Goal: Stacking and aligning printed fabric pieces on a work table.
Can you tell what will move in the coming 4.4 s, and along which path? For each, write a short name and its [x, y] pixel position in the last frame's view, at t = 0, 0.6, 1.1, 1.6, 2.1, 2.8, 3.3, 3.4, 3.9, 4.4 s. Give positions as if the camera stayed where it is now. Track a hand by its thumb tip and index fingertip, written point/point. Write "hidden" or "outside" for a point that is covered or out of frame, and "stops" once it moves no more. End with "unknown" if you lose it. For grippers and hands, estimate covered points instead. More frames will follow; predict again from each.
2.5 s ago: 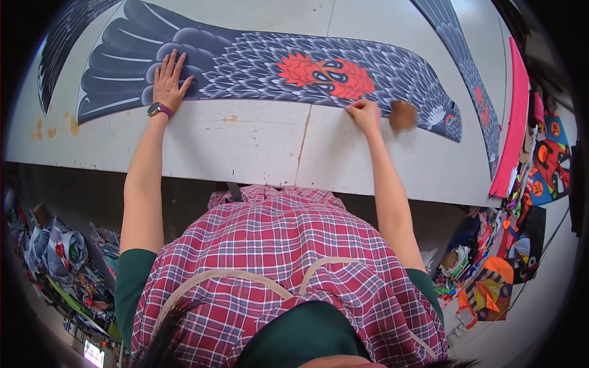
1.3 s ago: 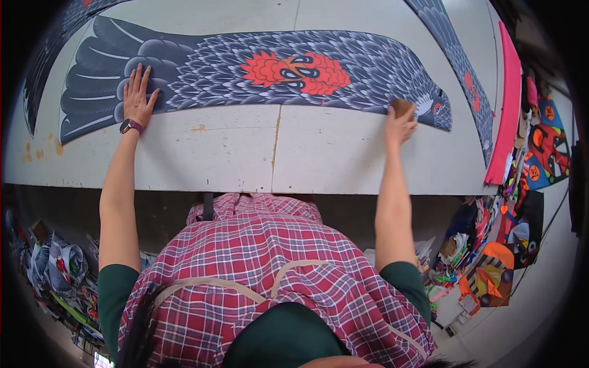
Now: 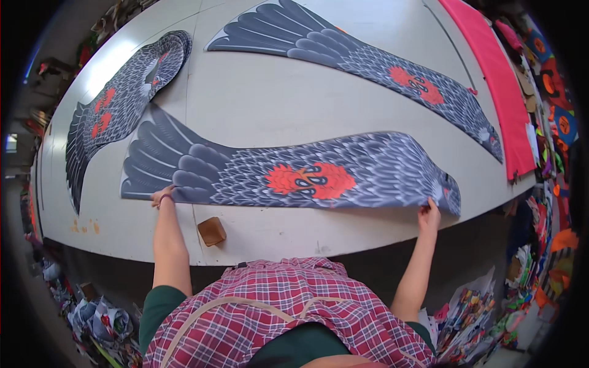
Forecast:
eagle-print fabric piece: [296, 178] [537, 165] [542, 62] [533, 104] [512, 126] [528, 124] stops
eagle-print fabric piece: [112, 109] [112, 109] [112, 109] [112, 109] [112, 109] [112, 109] [112, 109] [112, 109] outside outside
left hand: [174, 187]/[156, 197] [310, 55]/[315, 58] unknown
right hand: [429, 197]/[429, 198] [519, 198]/[517, 196] [560, 168]/[557, 163] [532, 186]/[530, 188] [511, 173]/[512, 174] [501, 177]/[504, 178] [498, 177]/[500, 171] [502, 190]/[504, 184] [493, 211]/[494, 204] [489, 155]/[495, 134]

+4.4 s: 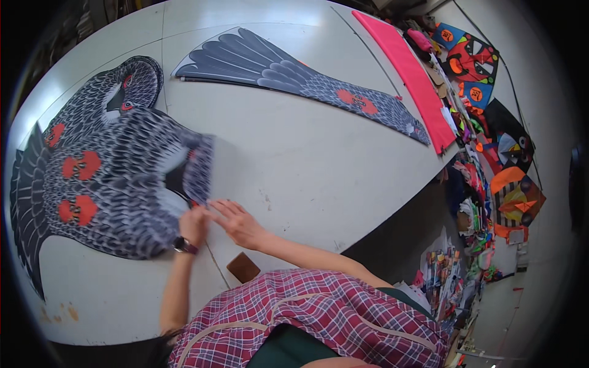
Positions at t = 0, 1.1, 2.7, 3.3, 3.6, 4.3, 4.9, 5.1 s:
eagle-print fabric piece: [97, 189] [200, 192] [301, 245] [299, 244] [294, 241] [283, 230] [245, 206] [250, 205]
left hand: [205, 214]/[205, 212] [206, 239]/[196, 218] [103, 226]/[105, 225] [151, 286]/[152, 280] [137, 284]/[141, 287] [172, 232]/[154, 225] [149, 227]/[128, 223] [148, 218]/[127, 214]
right hand: [228, 226]/[214, 212] [305, 189]/[303, 189] [391, 152]/[392, 151] [365, 175]/[371, 167] [364, 144]/[358, 143] [329, 175]/[343, 161] [306, 157]/[321, 138] [312, 153]/[328, 135]

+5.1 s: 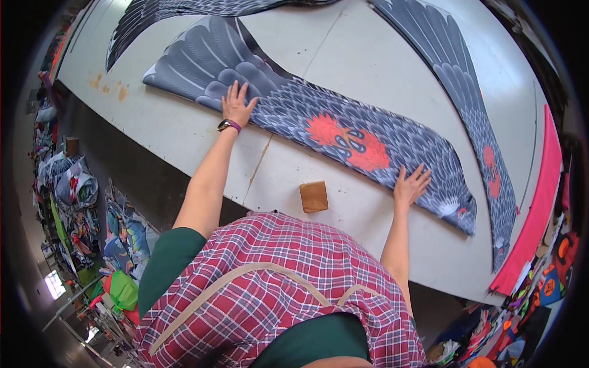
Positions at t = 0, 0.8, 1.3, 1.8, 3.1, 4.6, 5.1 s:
eagle-print fabric piece: [336, 134] [322, 135] [307, 123] [310, 123] [300, 125] [292, 119] [300, 117]
left hand: [257, 100]/[246, 84] [238, 106]/[226, 91] [218, 99]/[207, 87] unknown
right hand: [403, 167]/[424, 164] [397, 164]/[417, 158] [398, 159]/[418, 154] [397, 157]/[418, 150] [403, 163]/[423, 157] [391, 160]/[415, 153] [352, 142]/[374, 130]

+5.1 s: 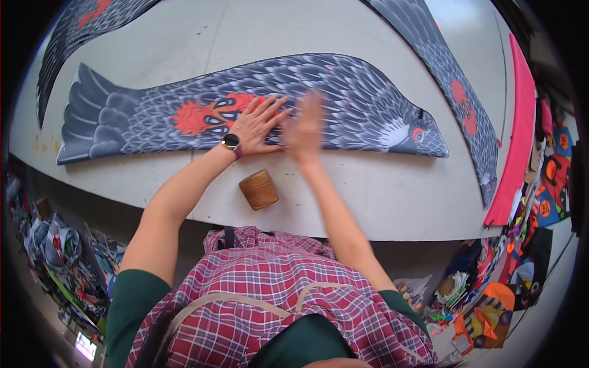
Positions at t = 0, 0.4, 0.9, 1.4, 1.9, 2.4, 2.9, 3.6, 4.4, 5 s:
eagle-print fabric piece: [221, 110] [218, 110] [220, 107] [218, 106] [216, 106] [264, 108] [222, 121] [112, 149] [115, 158] [132, 174]
brown wooden block: [259, 190] [259, 190] [248, 179] [303, 137] [376, 132] [345, 143] [363, 149] [387, 157] [264, 149] [117, 146]
right hand: [287, 118]/[307, 97] [422, 136]/[441, 135] [246, 193]/[237, 171] [308, 146]/[314, 126] [368, 135]/[394, 125] [330, 142]/[357, 131] unknown

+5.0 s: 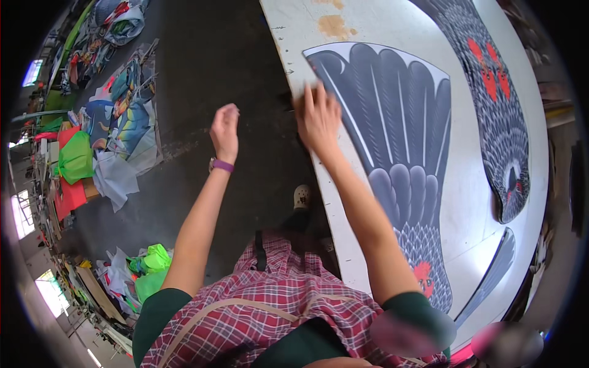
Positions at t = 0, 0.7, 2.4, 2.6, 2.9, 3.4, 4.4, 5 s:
eagle-print fabric piece: [423, 274] [348, 156] [473, 171] [488, 174] [334, 85] stops
eagle-print fabric piece: [491, 78] [491, 78] [491, 78] [491, 78] [491, 78] [491, 78] [255, 56] [296, 124]
brown wooden block: [311, 99] [227, 104] stops
left hand: [235, 111]/[235, 104] [168, 116]/[166, 119] [318, 52]/[320, 54] [333, 56]/[315, 43] [334, 83]/[326, 70] [249, 102]/[247, 93] [279, 129]/[277, 129] [245, 155]/[255, 140]
right hand: [300, 106]/[310, 84] [436, 204]/[445, 224] [508, 264]/[507, 268] [509, 276]/[507, 282] [501, 275]/[499, 279] [418, 227]/[418, 227] [285, 139]/[287, 127] [342, 226]/[343, 221]

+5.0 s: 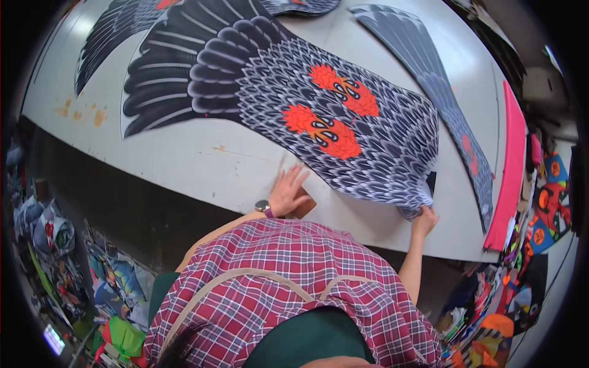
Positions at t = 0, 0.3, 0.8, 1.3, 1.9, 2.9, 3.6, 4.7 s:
eagle-print fabric piece: [322, 109] [314, 132] [311, 142] [336, 155] [335, 186] [326, 168] [338, 125] [293, 123]
left hand: [304, 194]/[306, 171] [225, 151]/[215, 130] [226, 182]/[219, 155] [197, 202]/[203, 185] [175, 102]/[176, 100] [195, 144]/[184, 138] [286, 91]/[279, 76] [204, 115]/[192, 103]
right hand: [423, 211]/[422, 205] [410, 198]/[408, 188] [414, 212]/[410, 204] [445, 227]/[443, 223] [465, 197]/[466, 197] [429, 204]/[440, 208] [394, 132]/[416, 127] [382, 143]/[400, 134]

